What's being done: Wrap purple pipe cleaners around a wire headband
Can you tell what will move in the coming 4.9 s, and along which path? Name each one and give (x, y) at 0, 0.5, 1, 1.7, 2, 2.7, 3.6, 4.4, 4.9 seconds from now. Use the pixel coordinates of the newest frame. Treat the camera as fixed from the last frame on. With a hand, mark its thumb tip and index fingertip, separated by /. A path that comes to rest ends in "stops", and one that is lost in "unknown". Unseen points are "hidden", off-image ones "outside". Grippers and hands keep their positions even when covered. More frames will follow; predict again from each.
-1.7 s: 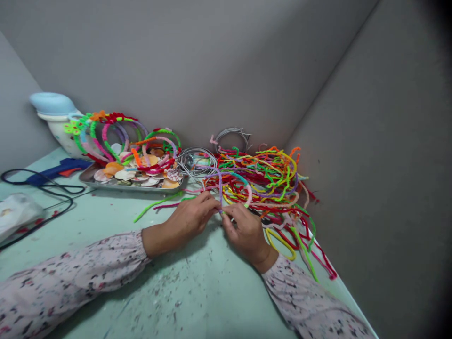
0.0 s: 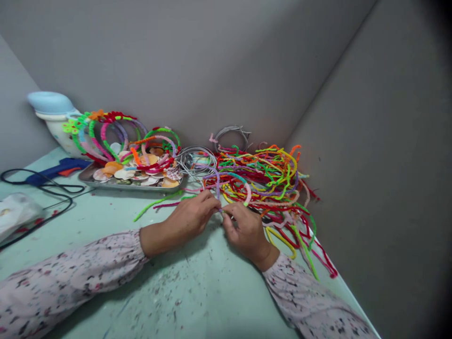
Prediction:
purple pipe cleaner: (218, 180) (217, 182) (215, 185) (215, 186) (214, 185) (229, 180) (211, 183) (185, 212) (183, 244)
partly wrapped wire headband: (247, 186) (246, 189) (245, 190) (243, 189) (243, 189) (251, 189) (242, 189) (243, 191) (234, 197)
left hand: (212, 210)/(219, 210) (214, 210)/(217, 214) (220, 213)/(216, 220) (220, 214)/(215, 220) (218, 215)/(213, 221) (217, 204)/(218, 200) (220, 205)/(219, 201) (213, 204)/(218, 202) (219, 211)/(221, 207)
right hand: (226, 215)/(222, 213) (226, 217)/(220, 213) (225, 219)/(220, 217) (224, 221)/(219, 217) (223, 221)/(220, 219) (236, 205)/(234, 203) (229, 214)/(226, 213) (234, 208)/(233, 206) (228, 213)/(225, 212)

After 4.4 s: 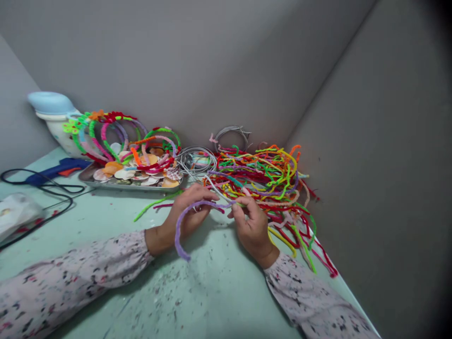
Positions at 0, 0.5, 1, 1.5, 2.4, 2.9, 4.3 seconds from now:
purple pipe cleaner: (186, 211) (184, 244) (187, 245) (183, 252) (184, 186) (198, 186) (213, 178)
partly wrapped wire headband: (244, 190) (234, 196) (235, 198) (239, 196) (242, 190) stops
left hand: (214, 204)/(219, 201) (220, 210)/(221, 207) (221, 213)/(220, 207) (223, 214)/(219, 211) (222, 213)/(218, 213) (221, 211)/(219, 213) (220, 206)/(217, 203)
right hand: (235, 207)/(233, 205) (229, 213)/(225, 212) (229, 214)/(225, 213) (228, 215)/(225, 214) (227, 218)/(223, 216) (227, 219)/(222, 216) (229, 213)/(226, 212)

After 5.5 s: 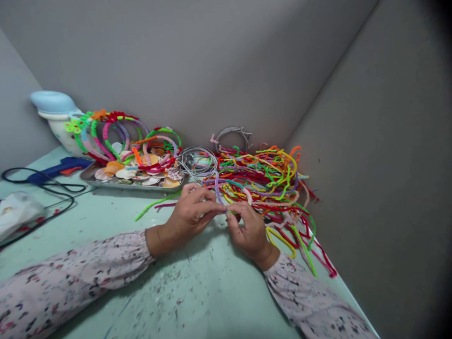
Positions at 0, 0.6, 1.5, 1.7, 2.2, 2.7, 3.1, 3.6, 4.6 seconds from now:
purple pipe cleaner: (217, 186) (216, 184) (219, 183) (219, 183) (220, 184) (221, 181) (231, 173) (228, 169) (211, 179)
partly wrapped wire headband: (246, 191) (247, 190) (249, 190) (249, 190) (250, 190) (251, 189) (254, 185) (249, 183) (241, 187)
left hand: (219, 209)/(226, 209) (219, 209)/(225, 207) (219, 208)/(223, 207) (219, 208)/(224, 208) (221, 209)/(224, 209) (219, 207)/(224, 202) (218, 207)/(222, 187) (217, 211)/(234, 198) (213, 193)/(213, 188)
right hand: (230, 214)/(227, 213) (230, 214)/(227, 212) (231, 213)/(226, 212) (230, 215)/(226, 212) (230, 215)/(226, 212) (232, 213)/(228, 211) (239, 209)/(236, 206) (233, 215)/(229, 212) (231, 219)/(225, 220)

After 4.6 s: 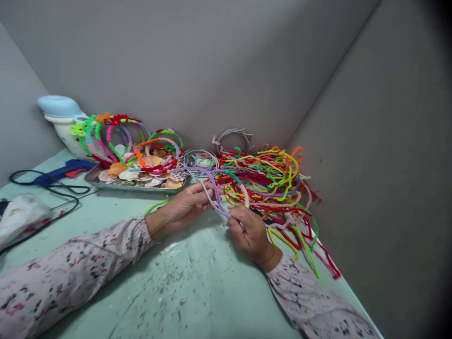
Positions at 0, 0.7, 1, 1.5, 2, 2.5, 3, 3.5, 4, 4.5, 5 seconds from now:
purple pipe cleaner: (213, 180) (204, 183) (197, 185) (206, 194) (203, 193) (199, 192) (198, 192) stops
left hand: (215, 193)/(215, 189) (215, 198)/(210, 193) (217, 198)/(211, 194) (225, 210)/(227, 203) (224, 213)/(227, 214) (225, 211)/(224, 216) (225, 213)/(224, 217) (225, 213)/(221, 220) stops
right hand: (232, 220)/(227, 220) (233, 218)/(227, 217) (237, 213)/(231, 211) (237, 212)/(231, 210) (232, 215)/(226, 213) (232, 216)/(225, 212) (232, 214)/(226, 209) (231, 215)/(225, 210) stops

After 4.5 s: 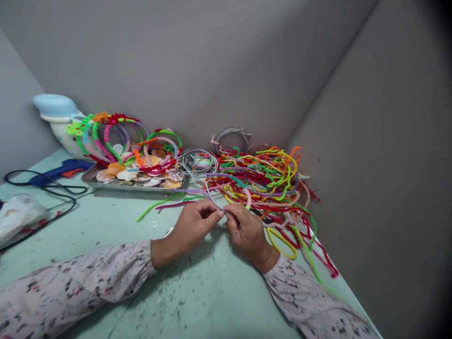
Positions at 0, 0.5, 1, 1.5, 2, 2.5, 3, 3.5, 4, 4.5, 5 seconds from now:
purple pipe cleaner: (196, 192) (195, 192) (207, 195) (200, 234) (193, 245) (187, 249) (187, 232) (189, 215) (192, 209) (196, 204) (198, 201)
partly wrapped wire headband: (246, 190) (250, 189) (254, 189) (241, 193) (234, 199) (235, 200) (236, 198) (239, 198) stops
left hand: (224, 213)/(220, 219) (223, 212)/(218, 221) (224, 219)/(228, 216) (218, 213)/(227, 209) (223, 214)/(225, 209) (223, 216)/(224, 211) (222, 214)/(224, 212) stops
right hand: (230, 217)/(224, 209) (230, 217)/(223, 210) (243, 206)/(240, 199) (237, 213)/(233, 206) (232, 216)/(226, 211) (231, 217)/(226, 213) (231, 217)/(225, 213) (231, 218)/(224, 214) (232, 217)/(225, 213) (231, 219)/(224, 215) (230, 220)/(223, 215)

